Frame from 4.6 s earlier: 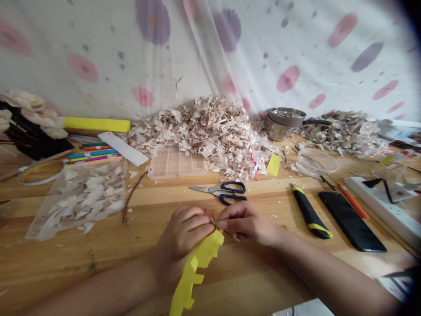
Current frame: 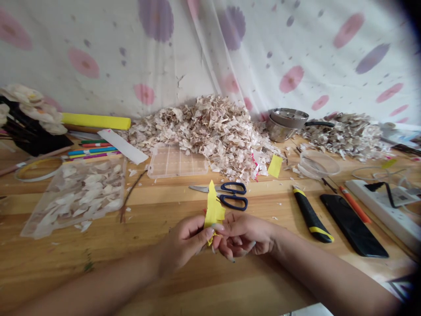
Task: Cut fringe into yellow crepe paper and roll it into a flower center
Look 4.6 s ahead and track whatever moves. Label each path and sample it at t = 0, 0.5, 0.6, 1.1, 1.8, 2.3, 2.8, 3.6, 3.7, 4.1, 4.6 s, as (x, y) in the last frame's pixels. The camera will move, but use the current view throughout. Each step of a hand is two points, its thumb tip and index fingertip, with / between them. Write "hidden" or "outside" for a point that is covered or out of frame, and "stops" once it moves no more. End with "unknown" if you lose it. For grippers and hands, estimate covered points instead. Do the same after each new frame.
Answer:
fringed yellow crepe paper strip: (214, 213) (216, 220) (217, 218) (216, 217) (216, 216) (208, 211) (212, 209) (206, 207) (206, 206) (206, 209) (200, 204)
left hand: (218, 229)/(219, 245) (222, 235)/(229, 250) (223, 237)/(234, 254) (223, 236)/(229, 255) (217, 229)/(220, 250) (211, 227)/(210, 244) (212, 233)/(216, 245) (212, 222)/(211, 232) (211, 220)/(209, 232) (209, 217)/(202, 230) (207, 219)/(206, 231)
right hand: (216, 226)/(214, 248) (216, 251)/(221, 255) (217, 255)/(226, 257) (215, 243)/(225, 250) (216, 242)/(224, 250) (215, 214)/(214, 253) (218, 230)/(219, 244) (213, 225)/(212, 235) (212, 225)/(213, 238) (221, 230)/(211, 224) (217, 217)/(216, 234)

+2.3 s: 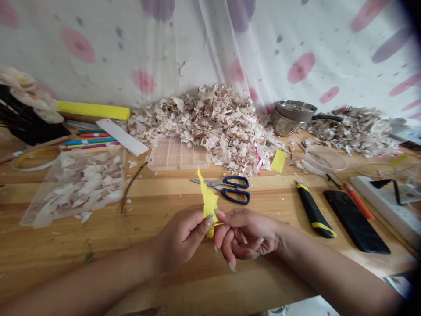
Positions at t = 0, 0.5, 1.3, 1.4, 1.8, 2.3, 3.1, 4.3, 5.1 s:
fringed yellow crepe paper strip: (210, 205) (214, 203) (208, 201) (208, 199) (208, 202) (202, 197) (207, 202) (213, 215) (214, 220)
left hand: (213, 221)/(212, 237) (214, 226)/(218, 238) (214, 215)/(213, 226) (214, 213)/(211, 225) (211, 210)/(204, 223) (209, 212)/(208, 224) (212, 210)/(207, 224) (216, 216)/(217, 237) (217, 222)/(219, 243)
right hand: (218, 207)/(216, 247) (220, 224)/(221, 238) (216, 218)/(214, 229) (214, 218)/(214, 231) (223, 224)/(213, 217) (220, 211)/(218, 227) (223, 222)/(217, 221) (212, 229)/(210, 245) (212, 247)/(222, 249)

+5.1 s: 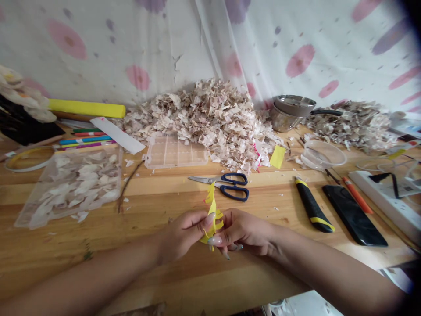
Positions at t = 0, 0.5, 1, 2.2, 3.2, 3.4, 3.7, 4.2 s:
fringed yellow crepe paper strip: (212, 217) (212, 214) (214, 217) (208, 204) (209, 202) (207, 201) (206, 198) (206, 197)
left hand: (215, 219)/(218, 240) (215, 215)/(218, 235) (217, 220)/(220, 243) (212, 210)/(216, 231) (217, 213)/(217, 222) (212, 209)/(213, 217) (210, 206)/(210, 214) (212, 211)/(218, 216)
right hand: (210, 244)/(220, 246) (213, 231)/(216, 243) (213, 245)/(229, 247) (211, 225)/(214, 232) (213, 217)/(215, 227) (214, 213)/(214, 222) (224, 211)/(210, 210) (217, 201)/(219, 218)

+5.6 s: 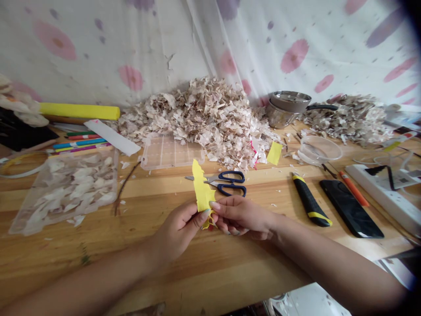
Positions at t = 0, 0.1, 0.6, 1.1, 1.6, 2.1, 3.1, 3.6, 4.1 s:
left hand: (211, 213)/(220, 218) (211, 213)/(221, 216) (208, 208)/(213, 215) (206, 205)/(203, 220) (206, 205)/(204, 219) (202, 203)/(202, 215) (206, 207)/(205, 218) (203, 206)/(204, 217) (206, 209)/(208, 215)
right hand: (210, 204)/(215, 222) (210, 204)/(215, 222) (212, 204)/(217, 215) (213, 211)/(213, 216) (214, 212)/(213, 216) (216, 208)/(213, 207) (217, 215)/(210, 212) (214, 218)/(209, 212) (214, 216)/(214, 216)

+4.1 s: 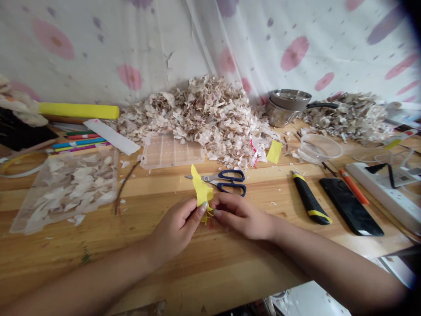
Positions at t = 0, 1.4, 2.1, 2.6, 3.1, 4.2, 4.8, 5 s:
fringed yellow crepe paper strip: (203, 193) (205, 192) (206, 193) (206, 194) (205, 191) (213, 209) (212, 216) (212, 217)
left hand: (206, 207)/(208, 214) (209, 210)/(213, 212) (209, 209)/(212, 209) (209, 210)/(212, 208) (207, 207)/(210, 209) (215, 219)/(213, 224) stops
right hand: (214, 214)/(214, 215) (216, 205)/(217, 216) (218, 208)/(215, 207) (214, 199)/(218, 208) (214, 201)/(219, 212) (221, 224)/(208, 218) (231, 228)/(209, 226) (226, 227)/(210, 226)

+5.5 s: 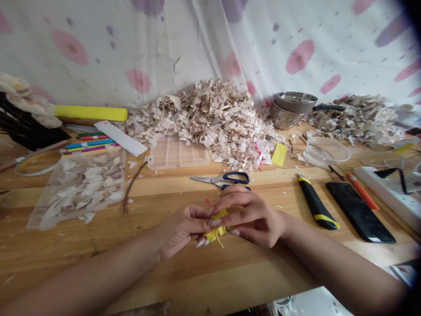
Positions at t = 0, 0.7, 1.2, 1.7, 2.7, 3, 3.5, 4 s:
fringed yellow crepe paper strip: (217, 223) (217, 226) (218, 226) (218, 225) (214, 213) (223, 222) (215, 229) (212, 235)
left hand: (221, 226)/(219, 228) (221, 227)/(215, 232) (219, 228)/(216, 230) (221, 225)/(217, 225) (220, 218)/(215, 202) (216, 213)/(219, 225) (214, 203)/(213, 214) (214, 205)/(213, 217)
right hand: (235, 232)/(217, 231) (236, 231)/(218, 233) (232, 230)/(216, 232) (225, 230)/(213, 227) (218, 210)/(212, 205) (217, 206)/(210, 210) (224, 203)/(222, 188) (223, 212)/(212, 208)

